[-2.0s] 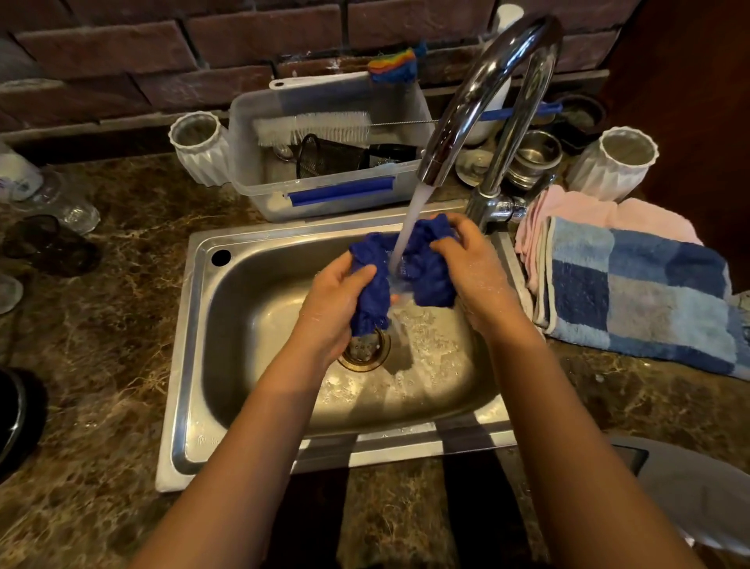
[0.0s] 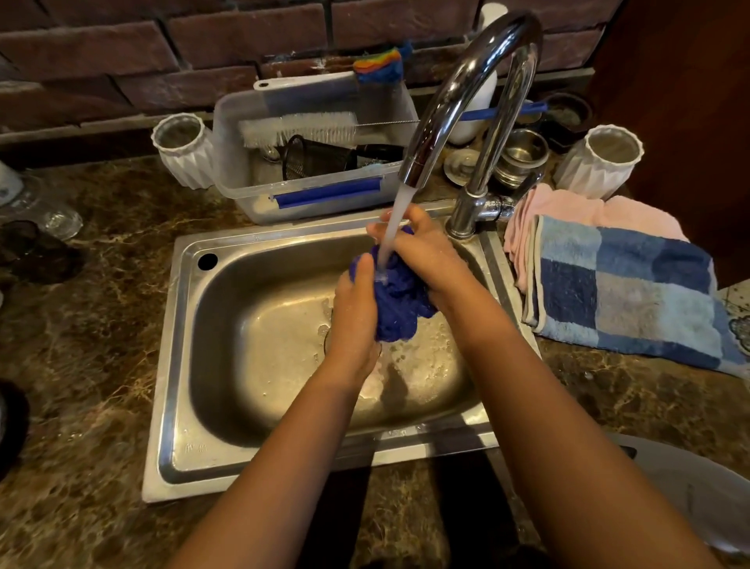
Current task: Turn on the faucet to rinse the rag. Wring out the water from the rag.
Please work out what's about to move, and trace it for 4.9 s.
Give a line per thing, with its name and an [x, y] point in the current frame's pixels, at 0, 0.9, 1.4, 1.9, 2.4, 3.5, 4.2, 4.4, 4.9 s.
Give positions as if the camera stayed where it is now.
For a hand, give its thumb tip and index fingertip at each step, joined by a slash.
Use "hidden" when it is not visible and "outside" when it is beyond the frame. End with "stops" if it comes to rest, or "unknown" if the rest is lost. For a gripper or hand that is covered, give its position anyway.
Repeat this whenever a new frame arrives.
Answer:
blue rag: [397, 296] [385, 286] [382, 290] [352, 313] [337, 308] [358, 327] [331, 352] [338, 370] [355, 325]
left hand: [370, 251]/[392, 249] [362, 257]/[383, 256] [367, 265]/[377, 258] [349, 297]/[345, 278] [338, 284]/[348, 261] [379, 343]/[372, 272] [362, 349]/[354, 341] [376, 378]/[380, 356] [372, 345]/[364, 350]
right hand: [370, 224]/[377, 217] [518, 192]/[537, 173] [481, 191]/[519, 171] [377, 290]/[380, 259] [368, 344]/[401, 230] [341, 282]/[332, 200] [368, 309]/[386, 214] [339, 333]/[334, 234] [334, 288]/[337, 275]

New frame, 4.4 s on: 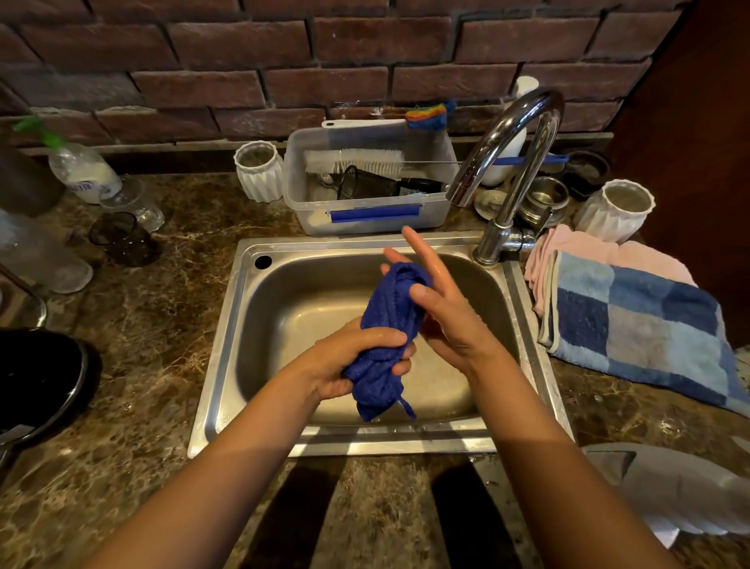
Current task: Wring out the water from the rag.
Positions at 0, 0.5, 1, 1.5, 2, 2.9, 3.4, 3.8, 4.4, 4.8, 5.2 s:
blue rag: [387, 338] [397, 313] [372, 347] [339, 363] [326, 355] [343, 357] [347, 361] [367, 344] [365, 335] [362, 339] [365, 332]
left hand: [417, 346]/[418, 336] [409, 332]/[402, 335] [406, 334]/[399, 347] [360, 378]/[362, 385] [353, 365]/[358, 373] [372, 364]/[386, 370] [377, 379]/[367, 375] [363, 353]/[373, 331] [374, 317]/[371, 307] [381, 315]/[370, 312] [383, 304]/[370, 304]
right hand: [398, 298]/[392, 236] [383, 281]/[387, 270] [399, 297]/[396, 243] [381, 367]/[360, 341] [359, 371]/[353, 348] [375, 318]/[372, 304] [388, 349]/[376, 325] [357, 379]/[367, 364] [337, 333]/[352, 354] [338, 345]/[350, 359] unknown

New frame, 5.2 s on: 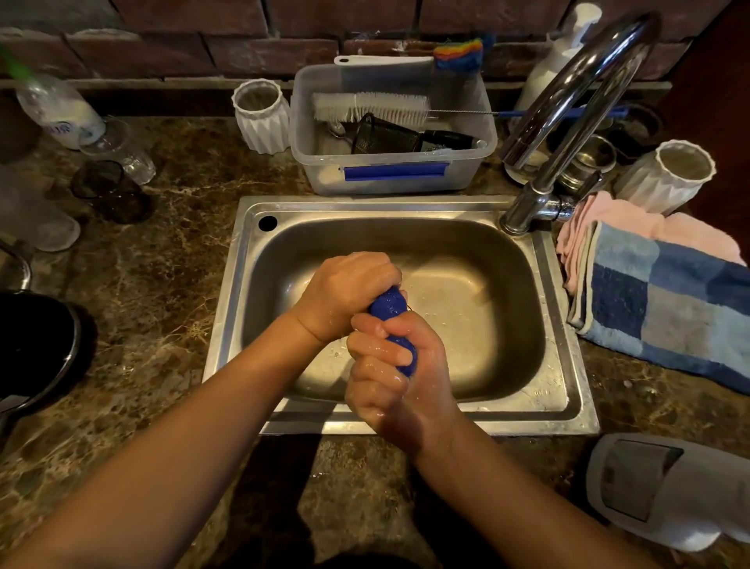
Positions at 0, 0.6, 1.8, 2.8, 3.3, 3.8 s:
blue rag: [390, 314] [398, 301] [406, 235] [390, 274] [361, 310] [383, 399]
left hand: [412, 284]/[396, 282] [409, 273]/[400, 277] [420, 184]/[405, 195] [411, 239]/[396, 244] [334, 304]/[328, 292] [373, 419]/[375, 384]

